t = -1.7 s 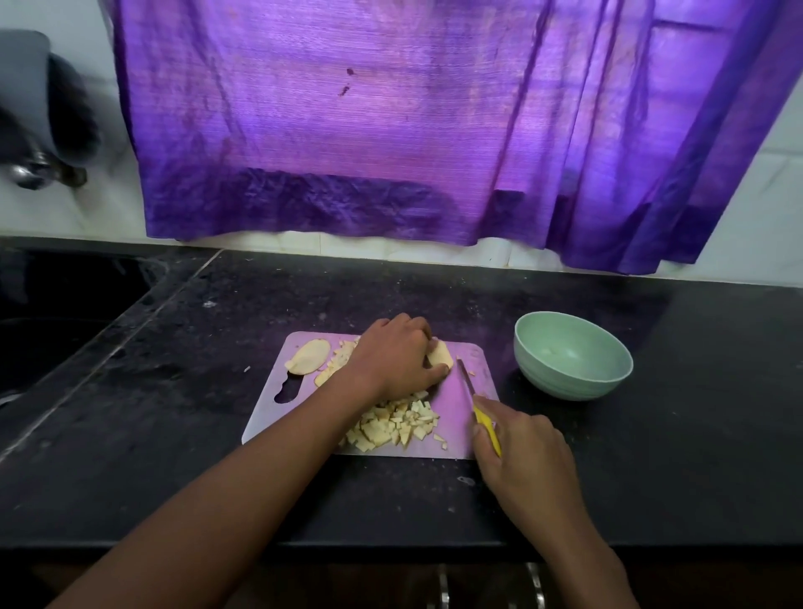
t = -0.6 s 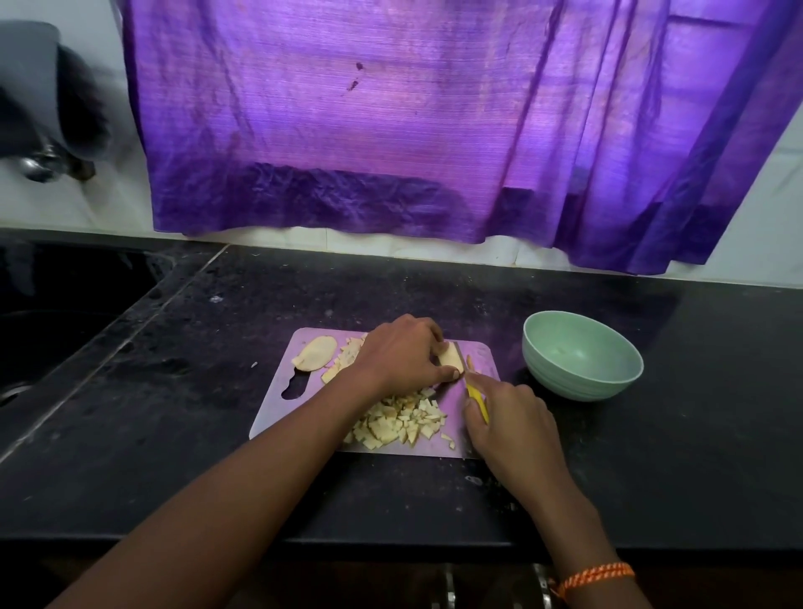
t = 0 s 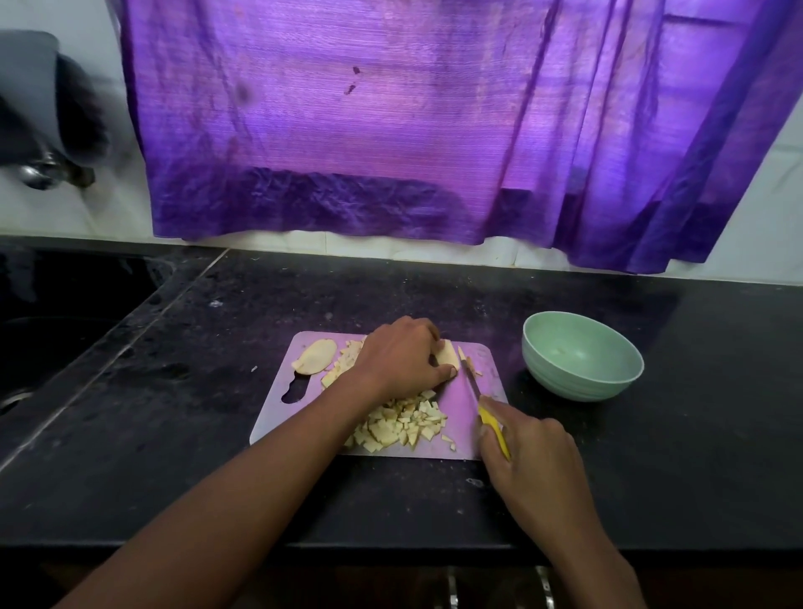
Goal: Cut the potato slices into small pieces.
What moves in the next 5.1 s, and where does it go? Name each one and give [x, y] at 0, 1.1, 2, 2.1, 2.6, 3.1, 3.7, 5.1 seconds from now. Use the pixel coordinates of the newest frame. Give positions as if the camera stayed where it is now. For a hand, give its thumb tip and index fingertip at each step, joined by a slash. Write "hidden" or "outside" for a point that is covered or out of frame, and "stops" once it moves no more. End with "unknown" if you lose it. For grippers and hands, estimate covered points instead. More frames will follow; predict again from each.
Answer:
yellow-handled knife: [482, 407] [463, 377] [466, 386] [472, 399] [470, 381] [459, 378] [480, 405] [456, 383]
right hand: [481, 423]/[478, 387] [463, 390]/[455, 364] [465, 393]/[457, 368] [470, 406]/[466, 373] [473, 395]/[467, 356] [457, 382]/[449, 358] [484, 420]/[476, 383] [459, 390]/[448, 366]

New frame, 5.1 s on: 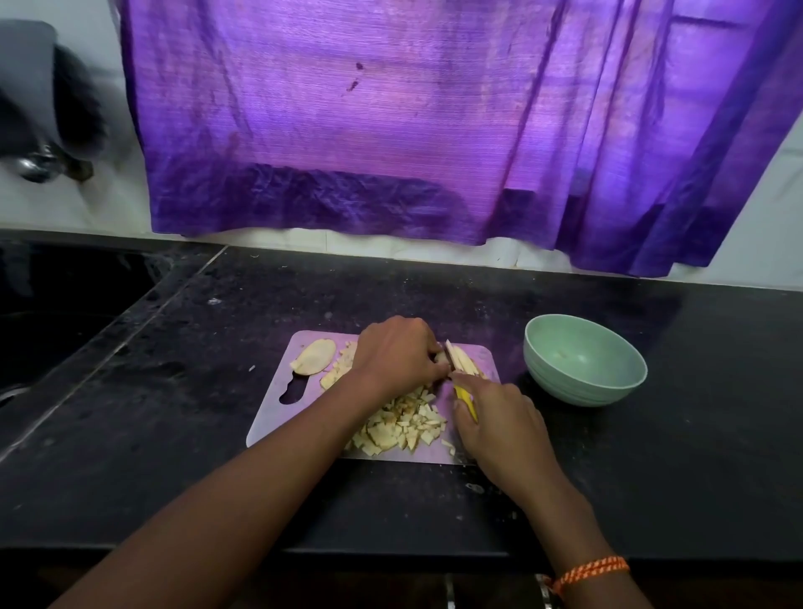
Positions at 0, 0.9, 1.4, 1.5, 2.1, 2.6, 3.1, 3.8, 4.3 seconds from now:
yellow-handled knife: [457, 385] [460, 383] [451, 380] [451, 380] [472, 412] [492, 380] stops
left hand: [450, 358]/[425, 359] [439, 348]/[433, 338] [441, 349]/[430, 349] [441, 350]/[427, 352] [439, 351]/[429, 350] [444, 344]/[444, 338] [439, 353]/[473, 345] [454, 358]/[439, 347] [443, 357]/[441, 336]
right hand: [459, 393]/[449, 369] [462, 399]/[457, 364] [449, 380]/[440, 376] [448, 381]/[441, 373] [477, 428]/[468, 396] [493, 391]/[483, 362] stops

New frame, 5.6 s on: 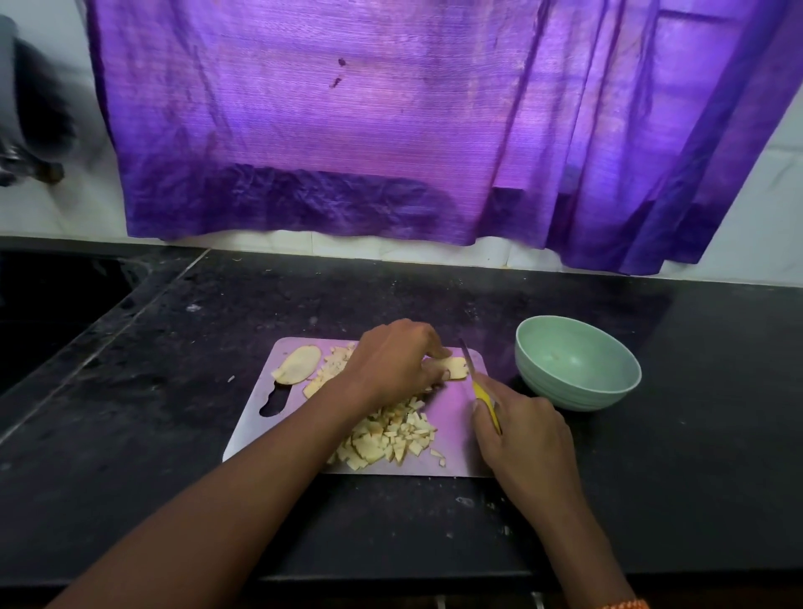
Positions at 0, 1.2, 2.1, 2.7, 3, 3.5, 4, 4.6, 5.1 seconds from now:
yellow-handled knife: [477, 384] [488, 424] [464, 398] [470, 395] [455, 385] [450, 390] [467, 416] [446, 388] [453, 406]
left hand: [448, 362]/[444, 344] [446, 354]/[427, 358] [447, 356]/[435, 352] [436, 342]/[433, 328] [432, 344]/[431, 335] [443, 356]/[423, 350] [441, 352]/[428, 340] [433, 347]/[426, 338] [435, 353]/[416, 350]
right hand: [482, 403]/[471, 363] [492, 442]/[481, 419] [462, 405]/[456, 381] [474, 417]/[465, 376] [455, 399]/[448, 362] [453, 397]/[441, 374] [466, 430]/[458, 390] [449, 391]/[442, 360] [452, 413]/[444, 387]

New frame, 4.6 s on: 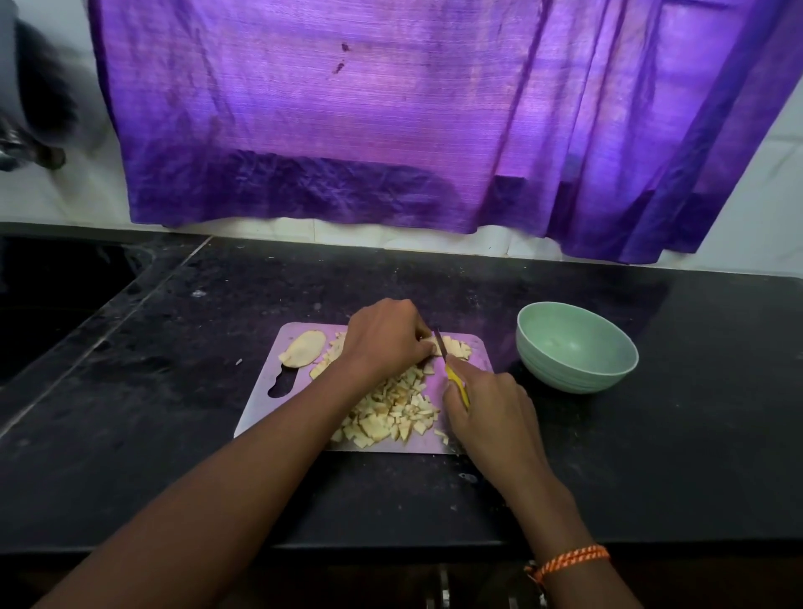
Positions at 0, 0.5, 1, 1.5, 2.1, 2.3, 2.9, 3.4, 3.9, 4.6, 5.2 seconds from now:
yellow-handled knife: [449, 370] [456, 388] [456, 368] [441, 369] [461, 376] [441, 367] [439, 377] [496, 366] [489, 375] [414, 378] [439, 379]
potato slice: [445, 347] [446, 348] [441, 345] [446, 346] [443, 345] [442, 345] [445, 347] [443, 346] [422, 360] hidden hidden
left hand: [435, 333]/[429, 324] [438, 339]/[419, 335] [420, 321]/[414, 323] [427, 336]/[413, 340] [420, 327]/[416, 330] [401, 320]/[407, 324] [422, 335]/[413, 333] [402, 317]/[412, 322] [405, 332]/[434, 337] [387, 317]/[405, 330] [379, 339]/[386, 334]
right hand: [453, 374]/[445, 344] [455, 394]/[448, 369] [459, 384]/[453, 348] [442, 373]/[433, 349] [466, 394]/[458, 355] [444, 375]/[437, 340] [441, 385]/[432, 361] [501, 379]/[491, 351] [497, 388]/[488, 361] [423, 387]/[412, 357] [457, 389]/[444, 364]

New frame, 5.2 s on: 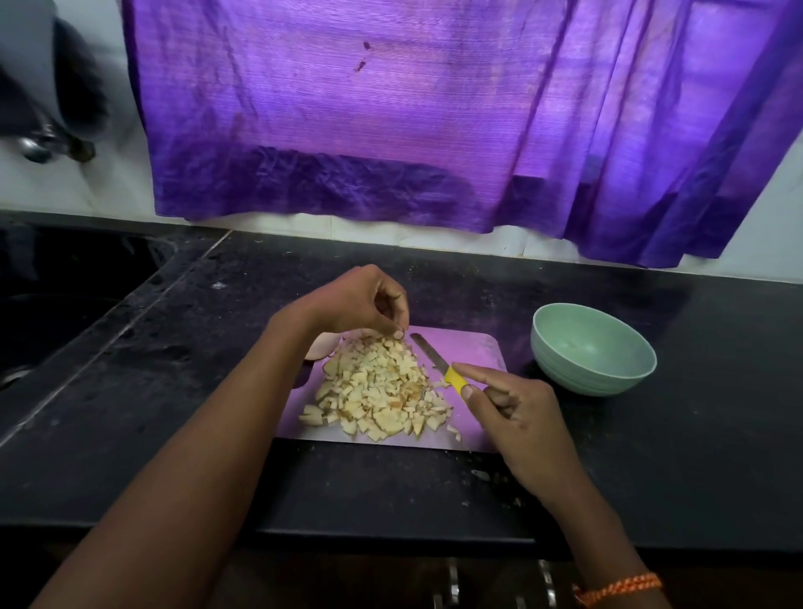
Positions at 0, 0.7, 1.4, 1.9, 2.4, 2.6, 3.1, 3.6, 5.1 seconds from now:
yellow-handled knife: [453, 375] [466, 367] [465, 368] [469, 357] [444, 377] [455, 367] [518, 333] [512, 338] [500, 363]
oval potato slice: [321, 345] [321, 345] [318, 343] [358, 313] [405, 308] [405, 297] [463, 340] [468, 360] [467, 360]
left hand: [394, 335]/[401, 330] [392, 315]/[403, 313] [333, 341]/[343, 324] [370, 296]/[384, 285] [409, 290]/[418, 279] [411, 278]/[416, 269] [472, 341]/[474, 320] [456, 381]/[454, 375] [457, 347]/[466, 337]
right hand: [471, 386]/[459, 361] [479, 376]/[468, 352] [477, 377]/[469, 355] [483, 369]/[473, 343] [467, 383]/[453, 367] [482, 377]/[468, 361] [528, 354]/[536, 324] [524, 353]/[526, 326] [509, 371]/[505, 352]

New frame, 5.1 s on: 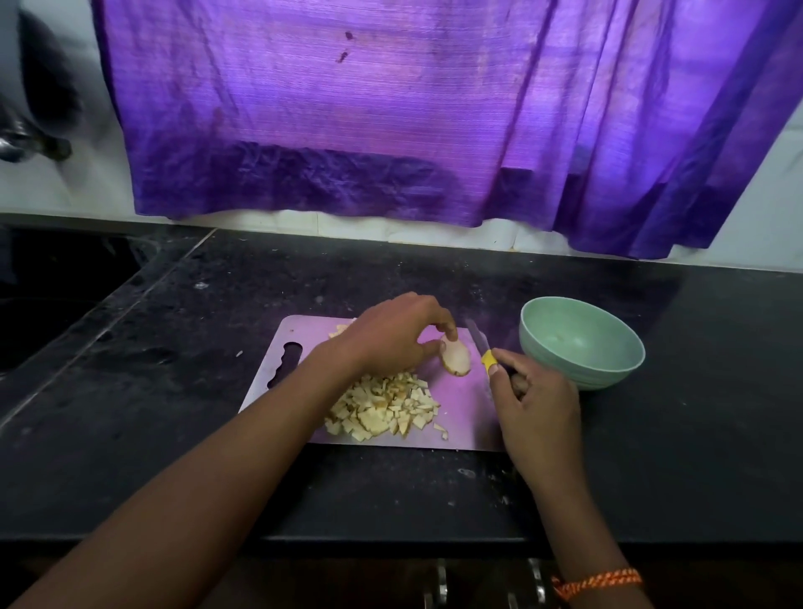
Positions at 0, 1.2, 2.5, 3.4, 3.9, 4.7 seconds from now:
yellow-handled knife: [488, 359] [469, 372] [467, 384] [456, 359] [461, 386] [459, 367]
oval potato slice: [454, 357] [444, 347] stops
left hand: [444, 343]/[454, 334] [454, 355]/[441, 334] [449, 349]/[435, 326] [448, 349]/[432, 328] stops
right hand: [497, 367]/[493, 348] [467, 383]/[465, 356] [466, 393]/[462, 358] [459, 370]/[459, 358] [459, 392]/[452, 359] [458, 377]/[453, 350]

